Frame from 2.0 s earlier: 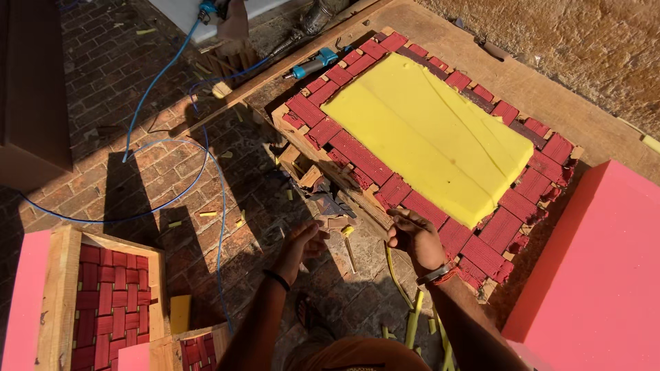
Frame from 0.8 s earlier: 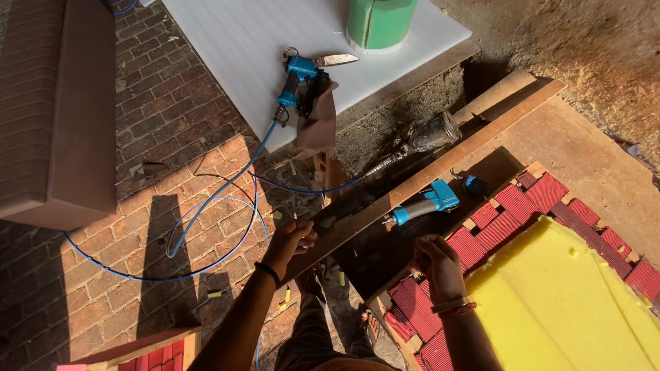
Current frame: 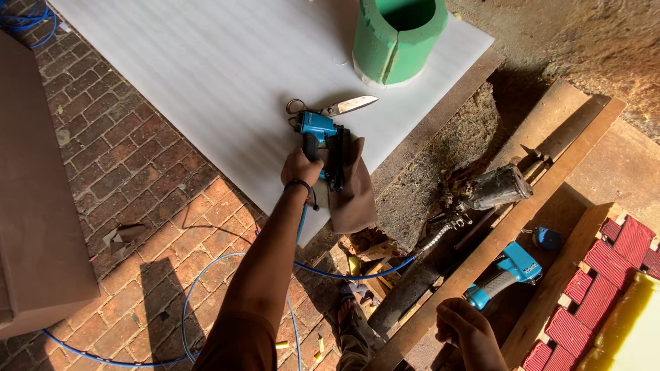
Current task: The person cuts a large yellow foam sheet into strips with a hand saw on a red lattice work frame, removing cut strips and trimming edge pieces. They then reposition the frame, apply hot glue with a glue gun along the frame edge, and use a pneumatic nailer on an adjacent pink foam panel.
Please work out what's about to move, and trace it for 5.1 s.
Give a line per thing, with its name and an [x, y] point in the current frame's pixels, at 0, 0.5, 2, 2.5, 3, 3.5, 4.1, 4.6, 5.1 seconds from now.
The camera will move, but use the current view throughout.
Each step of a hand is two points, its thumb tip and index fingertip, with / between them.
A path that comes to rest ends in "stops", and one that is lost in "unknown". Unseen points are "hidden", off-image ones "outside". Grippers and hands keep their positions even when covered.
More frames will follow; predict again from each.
teal pneumatic stapler with black grip: [322, 144] [339, 192] [357, 196] [357, 181] [335, 211] stops
glue-crusted metal spray gun: [490, 194] [490, 194] [490, 194] [490, 194] [490, 194] [490, 194] [488, 211] [476, 220] outside
light blue air hose with metal coupler: [303, 218] [217, 274] [295, 266] [294, 259] [334, 33] [279, 166] stops
dark blue air hose: [351, 277] [351, 277] [351, 277] [351, 277] [351, 277] [351, 277] [299, 280] [310, 304] outside
brown fabric scrap: [353, 192] [344, 169] [352, 186] [352, 186] [352, 186] [369, 212] [370, 227] stops
left hand: [320, 162]/[307, 156] [329, 216]/[331, 195] [342, 233]/[350, 236] [328, 243]/[327, 239] [327, 47]/[330, 29] [339, 147]/[330, 131] [448, 244]/[429, 231] [412, 263]/[406, 262] outside
right hand: [442, 303]/[437, 309] [430, 305]/[425, 307] [353, 210]/[340, 217] [348, 193]/[333, 207] [343, 246]/[339, 243] [423, 285]/[417, 282] [419, 342]/[415, 332] [437, 355]/[431, 344] [403, 355]/[393, 343]

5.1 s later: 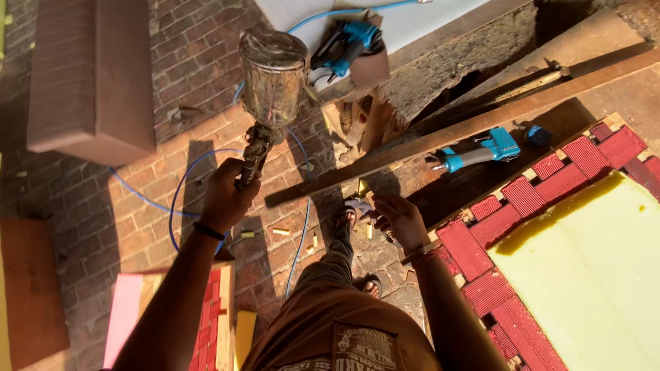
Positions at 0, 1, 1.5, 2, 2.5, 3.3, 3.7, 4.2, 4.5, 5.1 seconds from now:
glue-crusted metal spray gun: [270, 101] outside [639, 318] [627, 297] [595, 305] [569, 297] [584, 293] outside outside outside
blue pneumatic nailer with grey grip: [478, 151] [478, 151] [478, 151] [478, 151] [466, 187] [472, 173] [499, 153] [497, 145] stops
dark blue air hose: [184, 180] outside outside outside [420, 367] [411, 353] [408, 346] [414, 313] [415, 304] [432, 295]
left hand: [258, 181]/[254, 177] outside [369, 268]/[365, 263] [423, 216]/[422, 213] [499, 200]/[520, 192] [522, 170]/[529, 169] [494, 177]/[502, 168] [429, 190]/[430, 189] [367, 266]/[352, 271] [389, 237]/[380, 237]
right hand: [380, 202]/[375, 198] outside [545, 338]/[563, 322] [531, 306]/[563, 296] [498, 313]/[526, 312] [479, 308]/[514, 314] [489, 299]/[519, 298] [559, 259]/[570, 252] [579, 246]/[588, 242] [590, 253]/[598, 250]

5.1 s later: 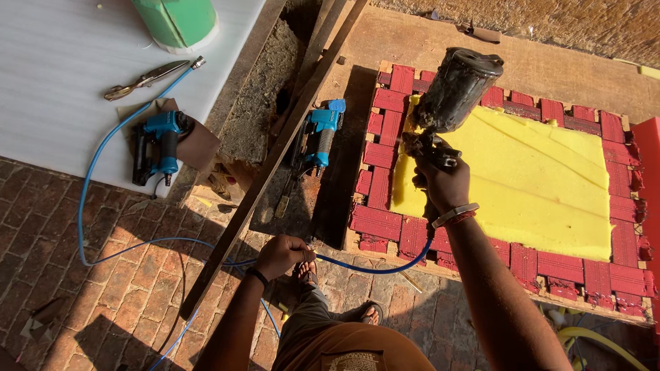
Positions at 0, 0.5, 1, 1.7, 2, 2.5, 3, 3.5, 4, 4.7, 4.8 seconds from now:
glue-crusted metal spray gun: [451, 106] [471, 93] [479, 76] [506, 45] [514, 37] [552, 39] [587, 51] [625, 65] [659, 81] outside outside
dark blue air hose: [366, 270] [375, 261] [376, 244] [385, 224] [407, 218] [443, 228] [468, 235] [487, 235] [507, 240] [524, 249] [531, 247]
left hand: [315, 254]/[310, 260] [323, 244]/[318, 247] [326, 233]/[318, 239] [333, 218]/[327, 226] [352, 214]/[343, 223] [386, 233]/[376, 240] [411, 233]/[391, 245] [425, 227]/[413, 228] [444, 223]/[429, 225] [460, 225]/[443, 229] [464, 225]/[447, 230]
right hand: [419, 158]/[422, 153] [434, 149]/[437, 144] [440, 130]/[444, 122] [460, 101]/[466, 93] [474, 93]/[476, 88] [508, 98]/[509, 96] [538, 109]/[538, 105] [571, 123]/[578, 112] [600, 134]/[604, 125] [646, 150]/[658, 137] [656, 150]/outside

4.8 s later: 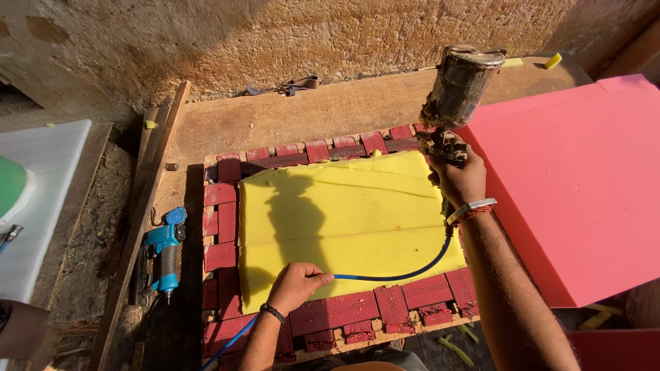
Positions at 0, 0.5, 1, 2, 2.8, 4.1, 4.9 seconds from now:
glue-crusted metal spray gun: [456, 103] [491, 93] [525, 88] [572, 115] [565, 145] [143, 228] [129, 186]
dark blue air hose: [387, 278] [443, 268] [468, 261] [483, 279] [489, 303] outside [68, 350]
long wooden batten: [142, 222] [142, 222] [142, 222] [142, 222] [142, 222] [142, 222] [157, 207]
left hand: [332, 277]/[321, 287] [381, 275]/[374, 280] [404, 271]/[392, 275] [414, 282]/[401, 285] [411, 295]/[401, 298] outside outside
right hand: [433, 155]/[439, 139] [466, 150]/[473, 131] [491, 141]/[493, 131] [527, 169]/[538, 145] [525, 196]/[526, 175] [160, 272]/[175, 244] [130, 214]/[153, 201]

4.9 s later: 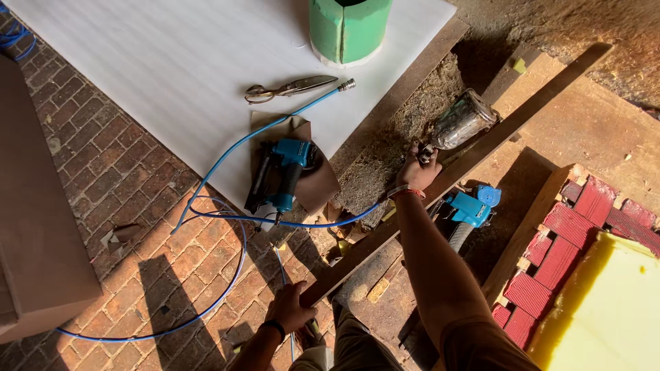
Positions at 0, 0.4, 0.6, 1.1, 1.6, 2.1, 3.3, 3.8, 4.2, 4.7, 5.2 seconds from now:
teal pneumatic stapler with black grip: [282, 173] [282, 173] [282, 173] [282, 173] [291, 164] [312, 167] outside hidden hidden hidden outside
glue-crusted metal spray gun: [454, 128] [463, 148] [454, 137] [441, 149] [441, 149] [441, 149] [441, 149] [441, 149] hidden hidden hidden
light blue air hose with metal coupler: [235, 145] [235, 145] [235, 145] [235, 145] [235, 145] [242, 154] outside outside outside outside outside
dark blue air hose: [309, 226] [323, 253] [319, 241] outside stops
long wooden batten: [459, 170] [452, 200] [449, 199] [362, 307] stops
left hand: [313, 313]/[303, 285] [340, 361]/[330, 341] [336, 345]/[333, 327] [276, 279]/[277, 273] [298, 144]/[293, 135] [321, 109]/[325, 103] outside outside outside outside outside
right hand: [417, 146]/[438, 147] [426, 169]/[448, 168] [421, 168]/[446, 162] [383, 187]/[399, 172] [276, 179]/[315, 167] [293, 182]/[310, 176] outside outside unknown

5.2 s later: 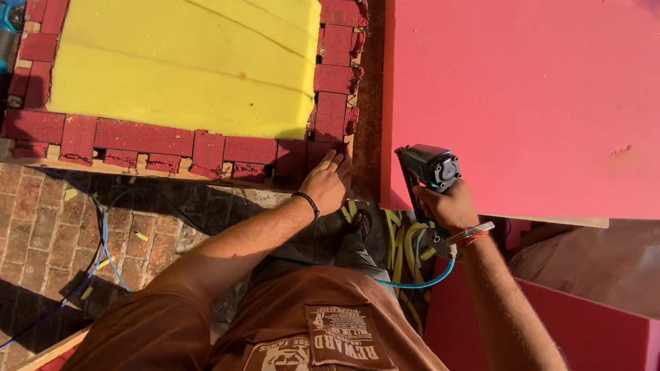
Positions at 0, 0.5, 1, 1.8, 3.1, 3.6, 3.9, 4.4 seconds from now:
teal pneumatic stapler with black grip: [429, 177] [377, 148] [378, 153] [394, 171] [375, 116] [375, 128] [408, 92] [383, 78]
light blue air hose with metal coupler: [423, 284] [434, 244] [434, 247] [423, 275] [435, 210] [433, 221] [443, 205] [452, 178]
left hand: [335, 194]/[329, 186] [335, 193]/[333, 167] [322, 189]/[324, 172] [321, 174]/[317, 175] [346, 150]/[345, 136] [312, 147]/[312, 138] [353, 132]/[356, 117] [341, 120]/[340, 117]
right hand: [418, 188]/[424, 196] [374, 161]/[374, 158] [374, 162]/[382, 166] [385, 181]/[397, 191] [374, 128]/[382, 135] [374, 142]/[384, 149] [403, 105]/[409, 114] [377, 89]/[385, 96]

